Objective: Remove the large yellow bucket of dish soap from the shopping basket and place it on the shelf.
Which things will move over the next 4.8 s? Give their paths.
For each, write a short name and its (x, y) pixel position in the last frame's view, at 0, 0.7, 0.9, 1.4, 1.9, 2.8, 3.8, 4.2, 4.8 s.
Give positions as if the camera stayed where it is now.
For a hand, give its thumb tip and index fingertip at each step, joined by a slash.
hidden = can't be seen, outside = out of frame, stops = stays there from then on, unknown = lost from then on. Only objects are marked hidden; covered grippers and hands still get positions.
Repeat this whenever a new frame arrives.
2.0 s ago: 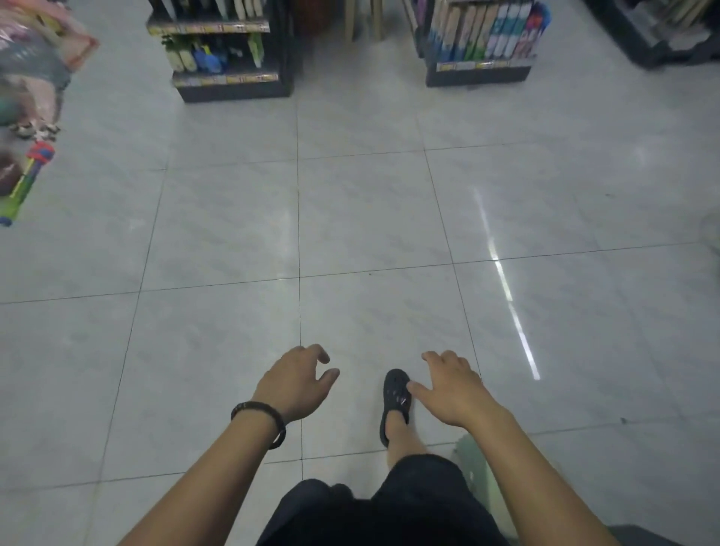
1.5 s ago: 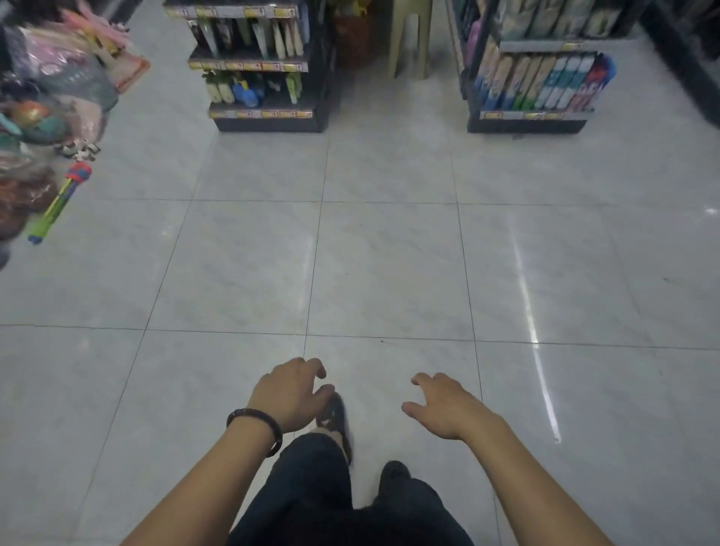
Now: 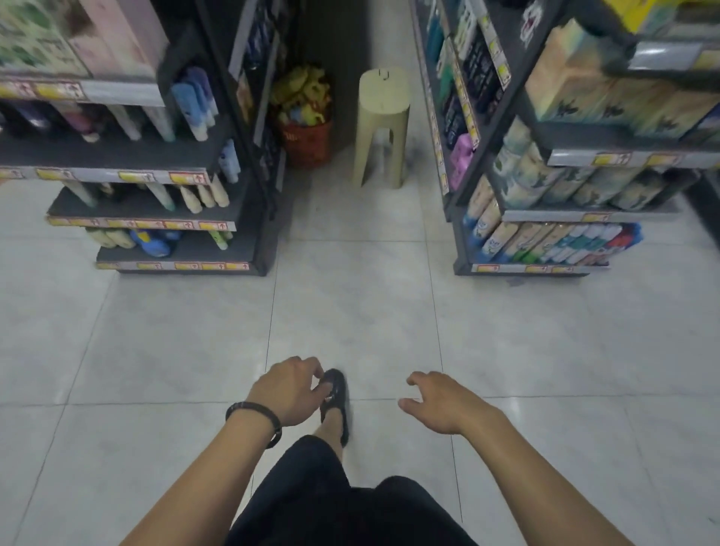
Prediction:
large yellow dish soap jug with yellow label: hidden (297, 86) (297, 86) (297, 86) (297, 86) (297, 86) (297, 86) (302, 71) (312, 47)
left hand: (329, 382)/(320, 375) (375, 148)/(361, 145) (380, 104)/(367, 107) (357, 49)/(347, 57) (339, 14)/(330, 23) outside unknown
right hand: (398, 398)/(408, 377) (408, 160)/(416, 161) (413, 125)/(417, 126) (390, 52)/(395, 58) (369, 18)/(372, 26) outside unknown

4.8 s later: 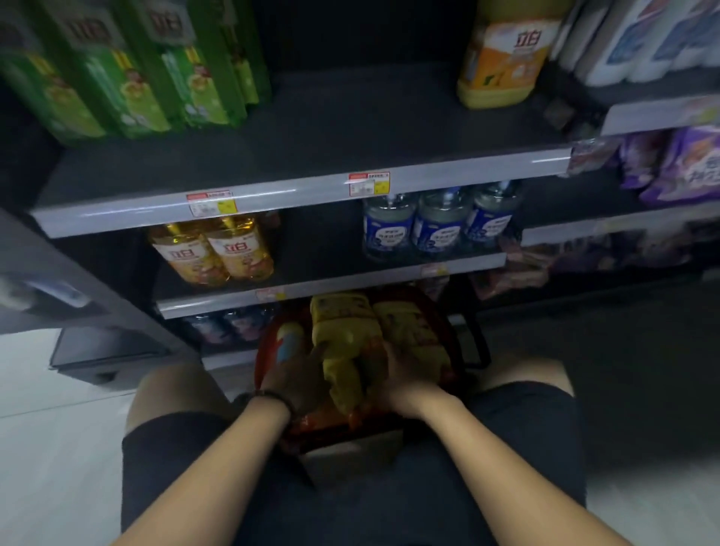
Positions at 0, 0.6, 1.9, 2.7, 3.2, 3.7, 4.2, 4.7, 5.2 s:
large yellow dish soap jug with yellow label: (347, 349) (345, 342) (213, 96) outside outside outside stops
large yellow dish soap jug with yellow label: (411, 338) (411, 338) (411, 338) (411, 338) (411, 338) (411, 338) (411, 338) (408, 338) (413, 352)
left hand: (338, 378)/(331, 339) (342, 349)/(340, 324) outside unknown
right hand: (350, 384)/(379, 331) (361, 351)/(377, 318) outside outside outside outside (428, 326)/(429, 319) (444, 377)/(440, 360) (434, 375)/(437, 359)

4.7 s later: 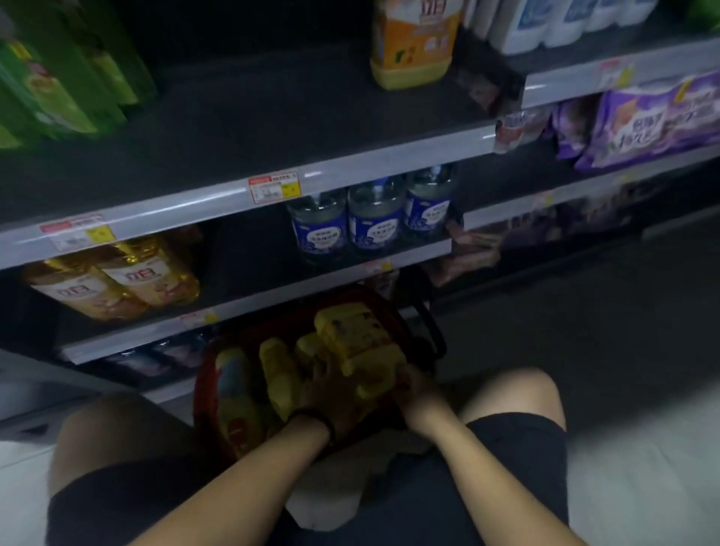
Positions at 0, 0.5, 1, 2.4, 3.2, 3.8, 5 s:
large yellow dish soap jug with yellow label: (360, 347) (368, 361) (357, 371) hidden outside outside outside
left hand: (378, 400)/(362, 356) (367, 397)/(357, 374) (329, 364)/(326, 332) unknown
right hand: (396, 388)/(391, 369) (386, 387)/(389, 367) (382, 374)/(384, 349) unknown

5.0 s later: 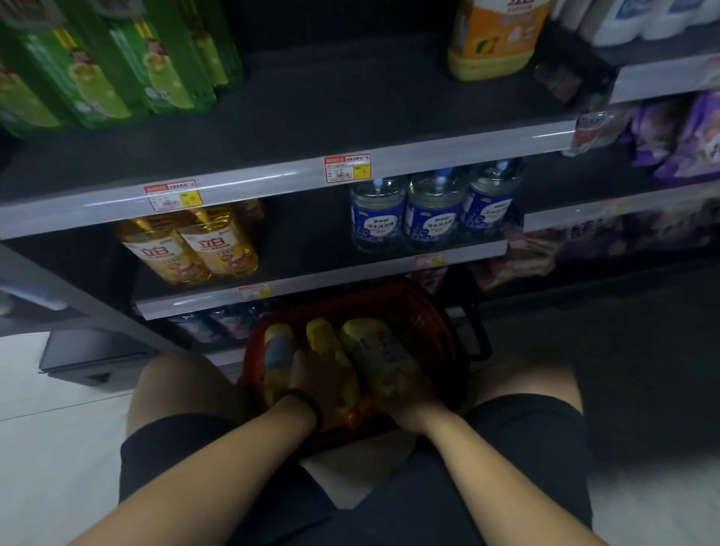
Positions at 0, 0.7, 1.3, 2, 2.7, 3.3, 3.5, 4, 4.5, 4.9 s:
large yellow dish soap jug with yellow label: (328, 355) (336, 365) (323, 261) outside outside outside outside stops
left hand: (349, 393)/(344, 366) (319, 362)/(320, 336) (291, 219)/(254, 226) unknown
right hand: (367, 390)/(386, 375) (357, 394)/(377, 347) (335, 301)/(349, 228) unknown

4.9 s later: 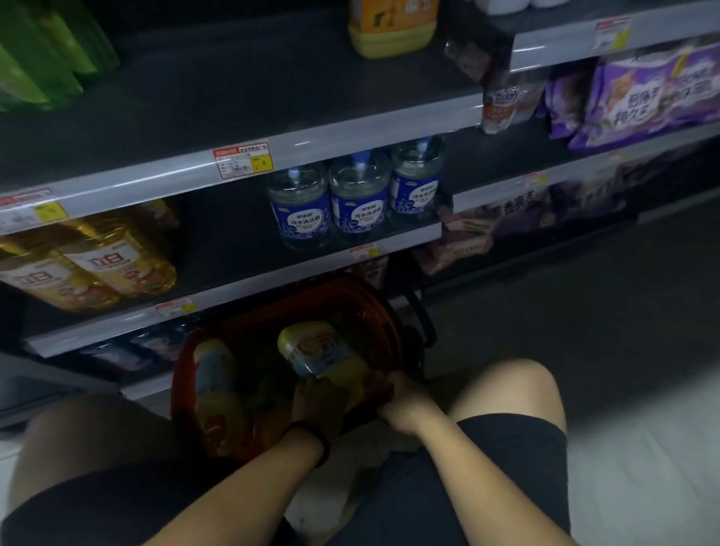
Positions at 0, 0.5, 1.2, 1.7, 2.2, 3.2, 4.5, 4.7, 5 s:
large yellow dish soap jug with blue label: (325, 362) (330, 359) (257, 265) outside hidden outside stops
large yellow dish soap jug with blue label: (217, 394) (217, 394) (217, 394) (217, 394) (217, 394) (217, 394) (217, 394) (207, 393) (197, 393)
left hand: (339, 405)/(338, 392) (317, 382)/(318, 339) (174, 194)/(176, 194) unknown
right hand: (383, 406)/(381, 385) (329, 378)/(363, 334) (290, 292)/(306, 224) unknown

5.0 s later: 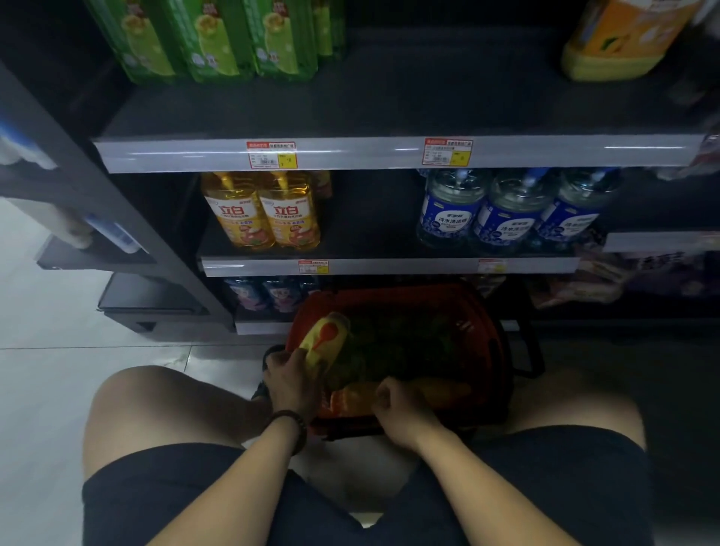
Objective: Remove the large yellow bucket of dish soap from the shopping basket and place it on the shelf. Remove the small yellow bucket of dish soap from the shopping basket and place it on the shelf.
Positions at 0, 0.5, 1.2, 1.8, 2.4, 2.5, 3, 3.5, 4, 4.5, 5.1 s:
large yellow dish soap jug with blue label: (322, 344) (332, 343) (490, 224) outside outside outside outside hidden hidden hidden hidden
left hand: (323, 367)/(309, 360) (314, 342)/(309, 330) (504, 125)/(476, 110) unknown
right hand: (374, 399)/(375, 391) (375, 371)/(386, 346) (478, 258)/(498, 195) unknown

